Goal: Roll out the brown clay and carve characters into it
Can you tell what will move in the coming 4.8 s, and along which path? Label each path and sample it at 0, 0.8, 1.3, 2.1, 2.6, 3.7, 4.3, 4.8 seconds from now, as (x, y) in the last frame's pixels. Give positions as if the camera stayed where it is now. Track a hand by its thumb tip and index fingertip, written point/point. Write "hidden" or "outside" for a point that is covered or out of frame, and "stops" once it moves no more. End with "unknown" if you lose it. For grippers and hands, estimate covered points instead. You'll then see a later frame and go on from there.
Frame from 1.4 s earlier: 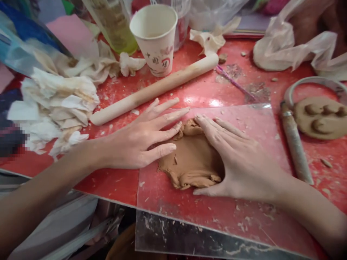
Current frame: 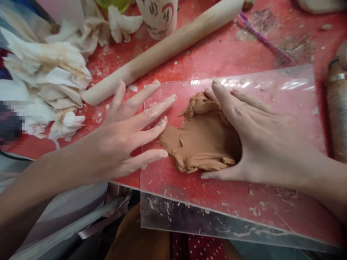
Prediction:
brown clay: (202, 136) (202, 137) (207, 137) (205, 137) (206, 138) (208, 138) (209, 138) (206, 137)
left hand: (168, 155)/(171, 135) (161, 161)/(165, 142) (177, 158)/(193, 135) (155, 163)/(164, 145) (166, 161)/(182, 143) (158, 169)/(179, 140) (170, 178)/(181, 154) (174, 192)/(179, 163)
right hand: (198, 174)/(211, 78) (199, 176)/(212, 82) (200, 177)/(210, 81) (199, 175)/(212, 79) (199, 172)/(209, 84) (202, 175)/(207, 87) (202, 175)/(206, 87) (203, 167)/(204, 89)

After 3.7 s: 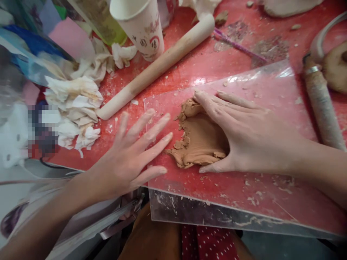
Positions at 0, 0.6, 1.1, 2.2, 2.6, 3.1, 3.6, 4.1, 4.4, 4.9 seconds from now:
brown clay: (198, 137) (200, 137) (197, 136) (198, 138) (204, 123) (202, 123) (204, 119) (208, 119) (211, 117) (215, 118)
left hand: (160, 168)/(174, 141) (170, 175)/(178, 154) (174, 187)/(178, 162) (184, 154)/(192, 107) (187, 135)/(198, 95) (184, 149)/(196, 94) (194, 134)/(199, 94) (205, 153)/(205, 82) (219, 141)/(217, 82) (224, 146)/(225, 84)
right hand: (198, 171)/(191, 95) (198, 170)/(189, 96) (199, 163)/(188, 97) (196, 166)/(193, 91) (196, 148)/(195, 85) (221, 153)/(211, 87) (207, 139)/(206, 90) (224, 136)/(219, 77) (218, 129)/(212, 79) (252, 42)/(227, 22)

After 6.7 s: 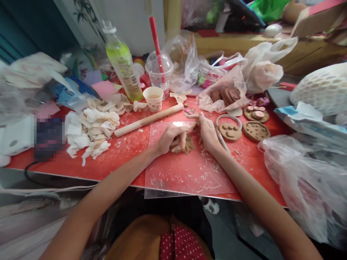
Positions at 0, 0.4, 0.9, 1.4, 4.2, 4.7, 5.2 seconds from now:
left hand: (185, 121)/(177, 143) (191, 117)/(192, 118) (190, 152)/(188, 133) (192, 153)/(190, 133) (186, 154)/(179, 125) (183, 135)/(187, 130) (179, 130)/(185, 130)
right hand: (201, 111)/(186, 117) (202, 111)/(187, 116) (202, 111)/(188, 116) (201, 110)/(186, 118) (196, 112)/(188, 122) stops

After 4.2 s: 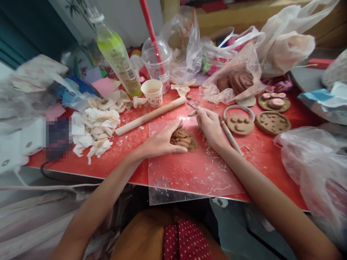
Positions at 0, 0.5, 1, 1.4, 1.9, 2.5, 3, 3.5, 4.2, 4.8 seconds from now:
left hand: (189, 152)/(181, 120) (184, 131)/(190, 126) (180, 126)/(187, 126) (181, 128)/(187, 124) (161, 149)/(172, 129) (157, 145)/(165, 129) (155, 156)/(171, 141) (173, 158)/(174, 134) (176, 163)/(179, 132) (189, 155)/(182, 133)
right hand: (199, 105)/(190, 117) (196, 107)/(191, 120) (196, 106)/(191, 119) (196, 108)/(191, 119) (193, 108)/(190, 121) (194, 107)/(191, 120) (194, 108)/(190, 121) (192, 110)/(189, 122) (187, 118)/(187, 128) (185, 119)/(184, 127)

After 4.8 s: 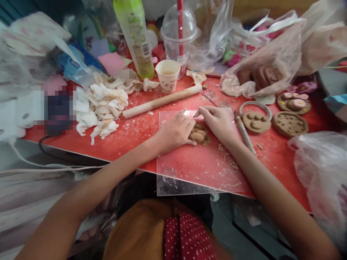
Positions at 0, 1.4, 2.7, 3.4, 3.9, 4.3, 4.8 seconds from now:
brown clay: (198, 134) (195, 115) (173, 113) (179, 99) (165, 108) (164, 109) (174, 109)
left hand: (199, 146)/(193, 123) (196, 100)/(194, 111) (177, 114)/(177, 113) (179, 102)/(183, 95) (172, 93)/(165, 106) (172, 98)/(160, 112) (179, 87)/(182, 102)
right hand: (200, 108)/(196, 118) (204, 108)/(203, 118) (228, 103)/(206, 126) (221, 102)/(206, 125) (222, 101)/(207, 125) (210, 107)/(202, 127) (218, 102)/(207, 121)

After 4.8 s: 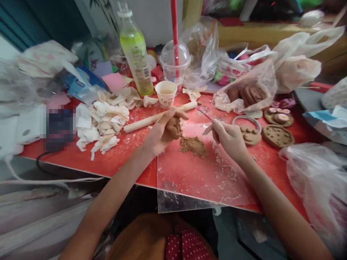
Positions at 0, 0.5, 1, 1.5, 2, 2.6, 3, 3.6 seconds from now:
brown clay: (173, 127) (169, 137) (171, 135) (171, 133) (175, 135) (178, 135) (182, 134) (182, 133)
left hand: (178, 108)/(181, 120) (179, 129)/(183, 132) (178, 113)/(183, 121) (179, 119)/(172, 131) (182, 123)/(177, 134) (183, 125)/(179, 135) (185, 128)/(183, 135) (188, 118)/(185, 132)
right hand: (212, 120)/(204, 136) (218, 116)/(210, 131) (226, 114)/(216, 130) (173, 152)/(181, 125) (179, 142)/(184, 124) (187, 136)/(185, 125) (189, 136)/(190, 120) (197, 140)/(192, 137)

